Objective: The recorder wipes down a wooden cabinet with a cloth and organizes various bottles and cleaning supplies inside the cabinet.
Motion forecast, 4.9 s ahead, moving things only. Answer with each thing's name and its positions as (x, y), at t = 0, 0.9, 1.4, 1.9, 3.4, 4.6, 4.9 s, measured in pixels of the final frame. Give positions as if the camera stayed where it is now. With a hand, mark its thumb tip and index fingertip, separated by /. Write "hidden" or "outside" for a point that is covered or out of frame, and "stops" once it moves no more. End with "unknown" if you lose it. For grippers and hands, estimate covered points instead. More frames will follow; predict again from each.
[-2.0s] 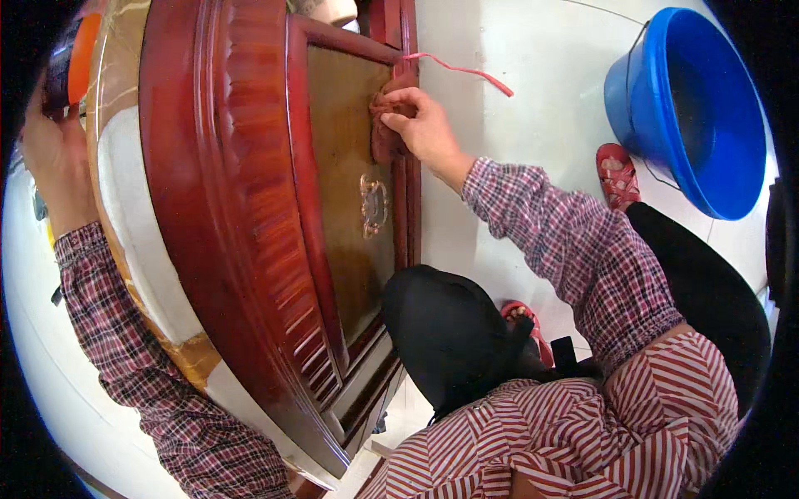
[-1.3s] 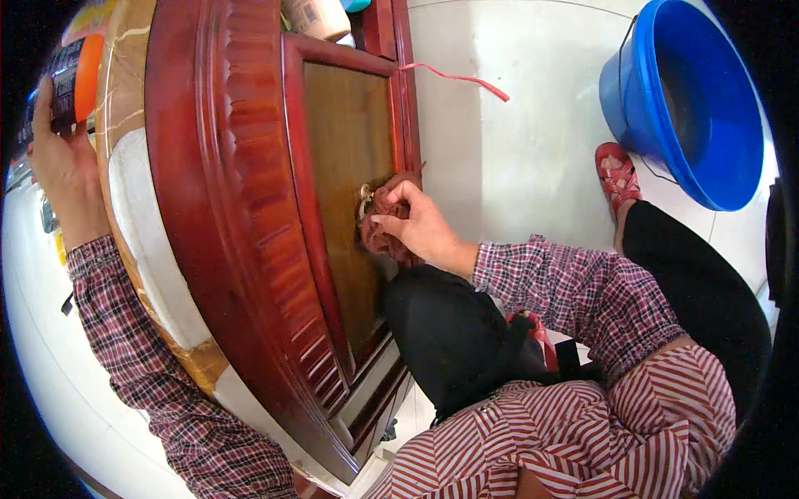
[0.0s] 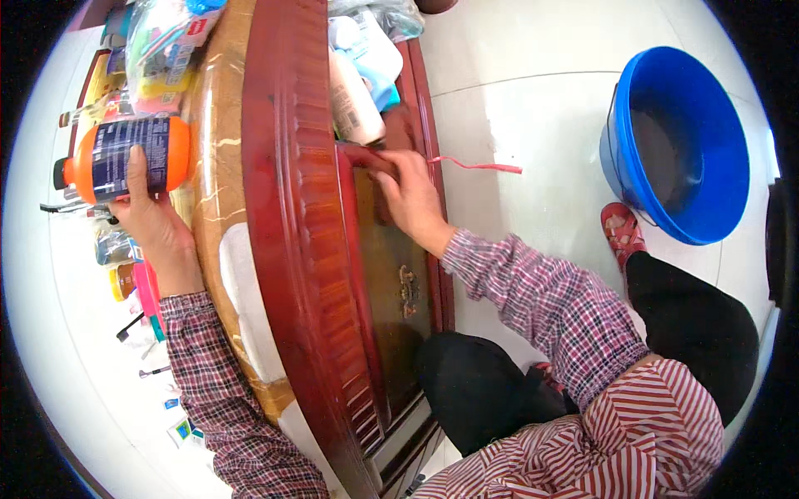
brown cleaning cloth: (395, 135) (400, 282) (325, 184) (659, 140) (629, 9) stops
orange bottle with dark label: (127, 158) (123, 180) (127, 180) (129, 161) (109, 165) (106, 161) (113, 163)
blue plastic bucket: (674, 145) (674, 145) (674, 145) (674, 145) (612, 10) (601, 13) (611, 16)
left hand: (134, 153)/(115, 152) (147, 155)/(116, 173) (155, 151)/(116, 182) (146, 134)/(124, 174) (146, 161)/(98, 226) (168, 137)/(120, 220) (168, 136)/(126, 218)
right hand: (382, 173)/(388, 155) (393, 262)/(399, 248) (297, 267)/(277, 227) (672, 120)/(628, 75) outside outside outside

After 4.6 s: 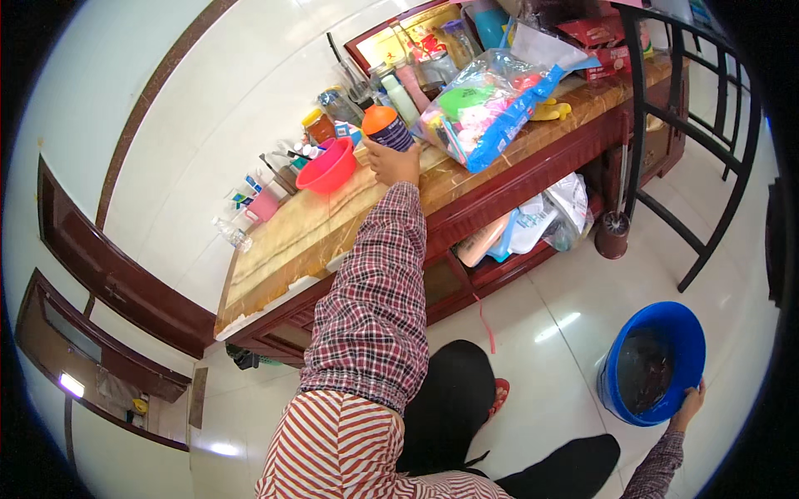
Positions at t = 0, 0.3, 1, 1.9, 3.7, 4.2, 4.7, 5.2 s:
brown cleaning cloth: (654, 374) (654, 374) (654, 374) (654, 374) (654, 374) (654, 374) (648, 417) (659, 369)
orange bottle with dark label: (388, 130) (389, 130) (402, 152) (368, 158) (394, 124) (401, 130) stops
blue plastic bucket: (652, 363) (651, 372) (656, 365) (659, 367) (657, 375) (654, 358) (667, 334) (667, 334)
left hand: (417, 146)/(362, 139) (418, 143)/(364, 139) (417, 175)/(381, 142) (385, 178)/(345, 151) (404, 129)/(357, 111) (369, 131)/(342, 112) (653, 356)/(650, 349) (664, 345)/(656, 349)
right hand: (690, 390)/(700, 374) (689, 401)/(699, 386) (694, 392)/(703, 377) (693, 396)/(703, 379) (700, 409)/(700, 407) (695, 396)/(704, 386) (631, 410)/(646, 401) (671, 347)/(667, 347)

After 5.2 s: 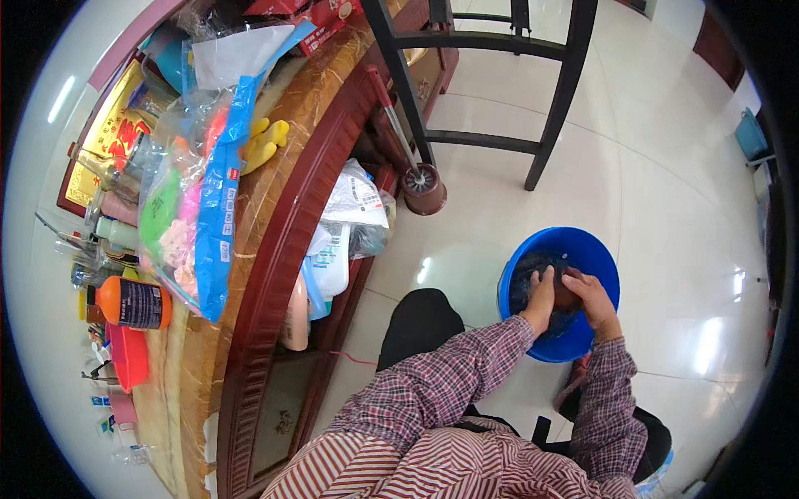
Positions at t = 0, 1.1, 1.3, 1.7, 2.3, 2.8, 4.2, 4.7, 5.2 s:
brown cleaning cloth: (563, 291) (557, 324) (555, 316) (550, 296) (540, 263) (546, 247) (466, 238) (446, 250) (423, 297)
white and clear plastic packages: (358, 207) (358, 207) (358, 207) (358, 207) (358, 207) (358, 207) (355, 187) stops
left hand: (554, 269)/(544, 268) (583, 291)/(581, 262) (583, 283)/(584, 270) (580, 275)/(580, 273) (548, 269)/(537, 244) (425, 246)/(432, 232) (382, 227)/(383, 222) (374, 230)/(379, 223) (376, 236)/(381, 225)
right hand: (568, 281)/(560, 276) (574, 281)/(560, 275) (580, 285)/(567, 276) (583, 285)/(571, 277) (559, 254)/(564, 237) (569, 231)/(566, 221) (471, 223)/(470, 221) (451, 236)/(452, 234) (421, 287)/(426, 283)

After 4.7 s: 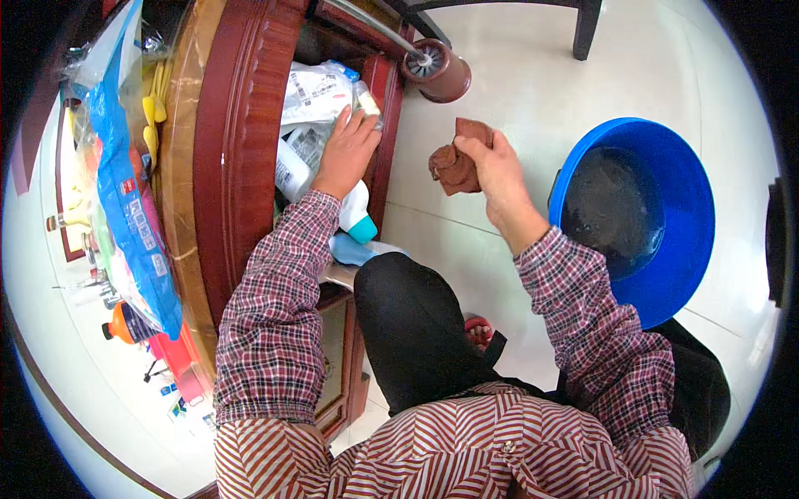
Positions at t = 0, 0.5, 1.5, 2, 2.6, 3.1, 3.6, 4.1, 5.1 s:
brown cleaning cloth: (457, 160) (450, 216) (417, 135) (357, 69) (350, 63) (366, 103) (357, 82) (357, 77) (362, 88)
white bottle with teal cap: (352, 205) (352, 205) (352, 205) (352, 205) (352, 205) (352, 205) (352, 205) (346, 202) (329, 210)
white and clear plastic packages: (327, 102) (332, 99) (325, 98) (326, 100) (333, 97) (325, 98) (325, 101) (325, 104) (328, 120)
left hand: (370, 142)/(375, 132) (376, 149)/(378, 133) (344, 127)/(343, 112) (348, 127)/(346, 114) (362, 141)/(349, 113) (353, 144)/(343, 118) (358, 145)/(348, 112) (369, 169)/(363, 144) (339, 166)/(308, 125)
right hand: (462, 137)/(468, 131) (447, 202)/(454, 195) (411, 133)/(425, 119) (369, 87)/(357, 70) (369, 79)/(366, 67) (376, 128)/(370, 108) (369, 112)/(365, 90) (370, 105)/(371, 92) (371, 127)/(368, 102)

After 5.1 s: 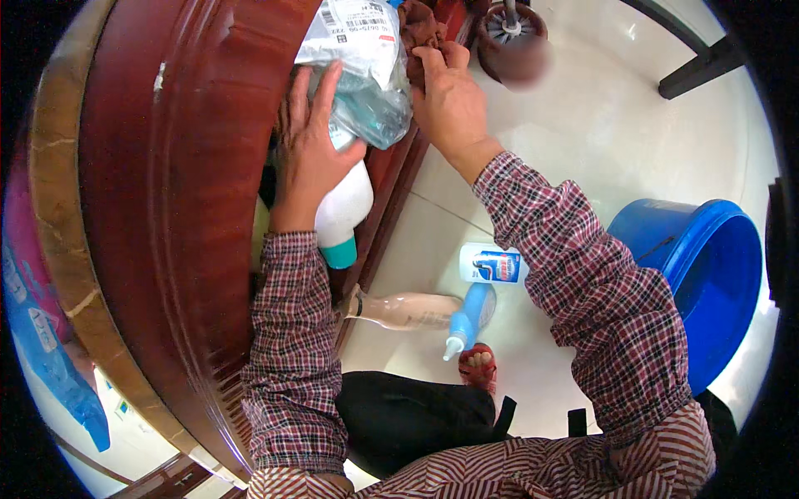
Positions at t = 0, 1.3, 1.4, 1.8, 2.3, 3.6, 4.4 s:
brown cleaning cloth: (421, 34) (473, 37) outside outside outside (624, 129) (564, 164)
white bottle with teal cap: (341, 200) (345, 174) (346, 176) (342, 181) (354, 173) (329, 155) (329, 155)
white and clear plastic packages: (360, 65) (382, 53) (380, 58) (375, 67) (388, 61) (382, 83) (382, 83)
left hand: (362, 135)/(333, 63) (362, 109)/(359, 50) (362, 113)/(359, 56) (351, 118)/(345, 65) (356, 108)/(334, 53) (445, 212)/(446, 167) (524, 259)/(543, 233)
right hand: (418, 90)/(424, 54) (464, 79)/(474, 57) (429, 31)/(435, 6) (409, 23)/(414, 16) outside (679, 168)/(659, 111) (609, 169)/(585, 126)

